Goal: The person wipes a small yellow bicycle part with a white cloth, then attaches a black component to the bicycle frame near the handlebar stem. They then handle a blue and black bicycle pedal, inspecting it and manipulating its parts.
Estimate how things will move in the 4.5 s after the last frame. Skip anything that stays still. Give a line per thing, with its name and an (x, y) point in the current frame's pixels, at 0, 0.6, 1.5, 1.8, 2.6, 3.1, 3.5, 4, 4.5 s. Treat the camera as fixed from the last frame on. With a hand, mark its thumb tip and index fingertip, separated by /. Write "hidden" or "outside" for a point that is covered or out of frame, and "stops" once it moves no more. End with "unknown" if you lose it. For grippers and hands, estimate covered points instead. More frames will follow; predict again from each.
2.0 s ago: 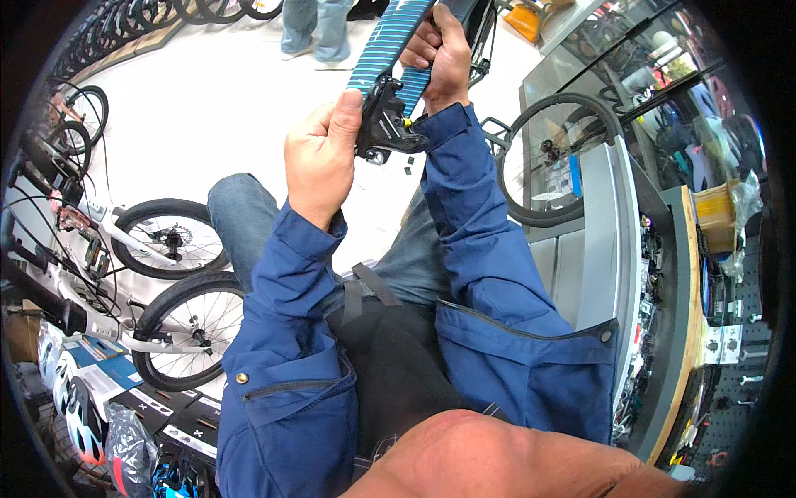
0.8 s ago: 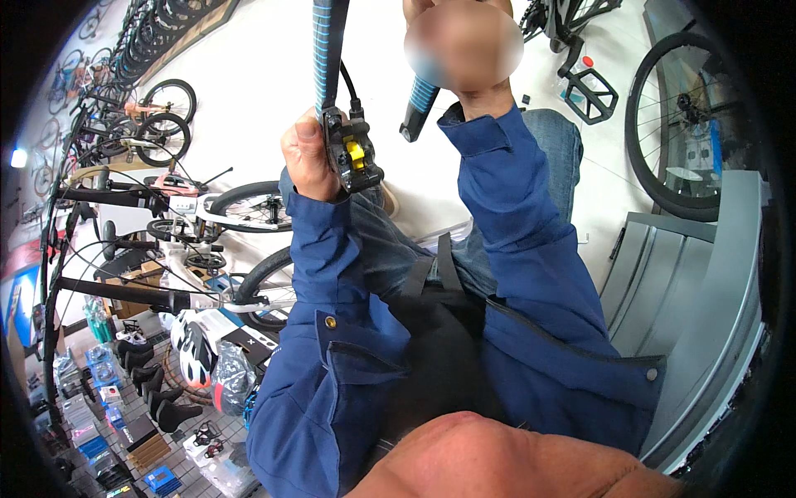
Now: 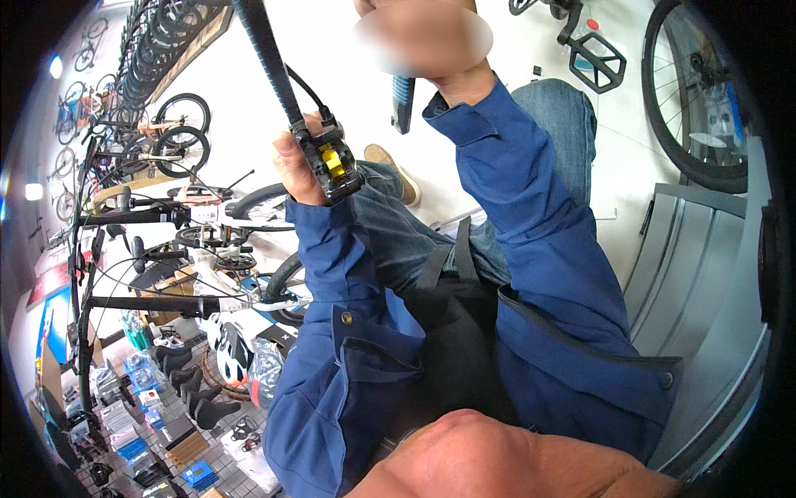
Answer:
gray bicycle with blue-striped fork: (264, 44) (249, 54) (412, 14) (393, 10) (348, 17) (376, 8) (410, 4) outside outside
left hand: (268, 149)/(316, 120) (258, 153)/(308, 134) (386, 128)/(409, 152) (383, 134)/(407, 155) (357, 147)/(389, 163) (360, 152)/(402, 163) (378, 142)/(398, 175) (397, 137)/(407, 167) (411, 135)/(412, 159)

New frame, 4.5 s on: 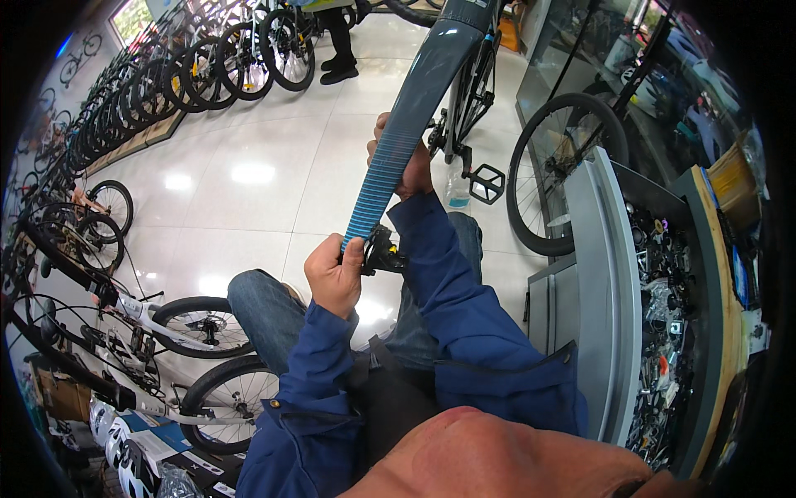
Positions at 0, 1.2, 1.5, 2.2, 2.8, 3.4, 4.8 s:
gray bicycle with blue-striped fork: (398, 143) (393, 170) (385, 175) (308, 166) (312, 137) (319, 177) (321, 183)
left hand: (358, 238)/(350, 262) (351, 255)/(363, 260) (329, 227)/(342, 205) (331, 131)/(337, 140) (317, 132)/(314, 137) (338, 126)/(334, 140) (338, 132)/(328, 153)
right hand: (402, 126)/(381, 128) (406, 118)/(383, 113) (391, 119)/(378, 120) (321, 162)/(319, 153) (377, 264)/(374, 266) (355, 232)/(357, 223) (350, 240)/(354, 247)

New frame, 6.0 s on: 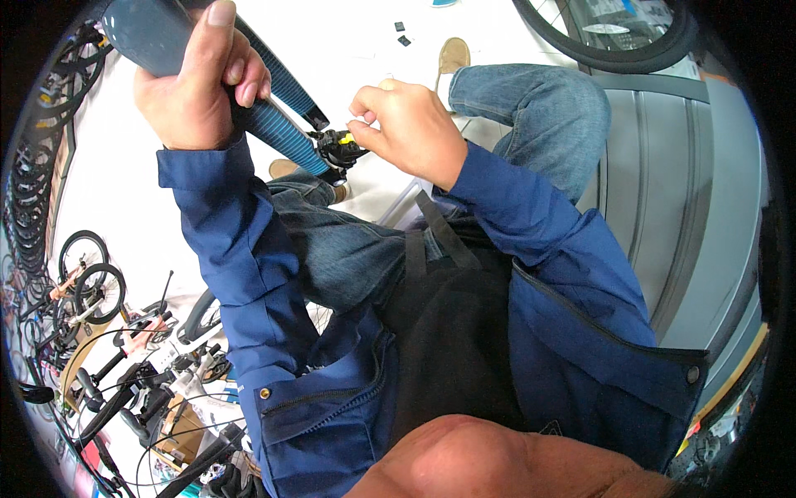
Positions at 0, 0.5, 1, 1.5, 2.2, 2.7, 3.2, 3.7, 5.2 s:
gray bicycle with blue-striped fork: (249, 110) (247, 112) (248, 109) (257, 118) (252, 110) (234, 103) (247, 101) (242, 136) (191, 208)
small white cloth: (361, 122) (359, 137) (365, 136) (382, 134) (380, 153) hidden hidden hidden hidden
left hand: (225, 4)/(223, 53) outside/(226, 29) outside/(223, 33) outside/(221, 36) outside/(222, 32) outside/(235, 22) (245, 2)/(239, 36) (198, 3)/outside (60, 156)/(69, 163)
right hand: (357, 125)/(361, 110) (371, 142)/(370, 130) (379, 145)/(378, 126) (381, 116)/(378, 105) (381, 161)/(372, 142) (336, 145)/(316, 68) (260, 179)/(279, 174) (278, 209)/(296, 206) (350, 251)/(317, 194)

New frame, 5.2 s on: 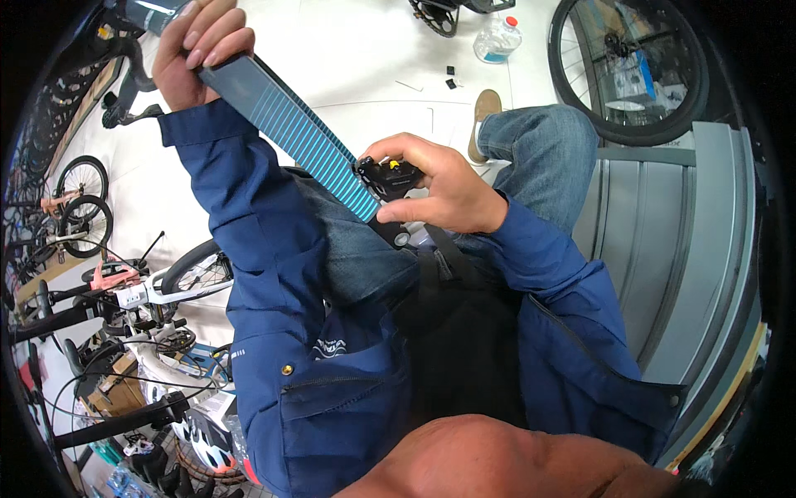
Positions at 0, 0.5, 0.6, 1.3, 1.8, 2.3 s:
gray bicycle with blue-striped fork: (271, 110) (290, 108) (289, 108) (285, 113) (279, 115) (277, 116)
left hand: (185, 5)/(191, 14) outside/(198, 9) (197, 4)/(194, 11) (196, 9)/(188, 32) (196, 10)/(189, 34) (192, 17)/(190, 36)
right hand: (382, 217)/(371, 157) (384, 199)/(373, 149) (386, 201)/(371, 149) (388, 195)/(368, 154) (393, 194)/(367, 151) (393, 204)/(368, 154)

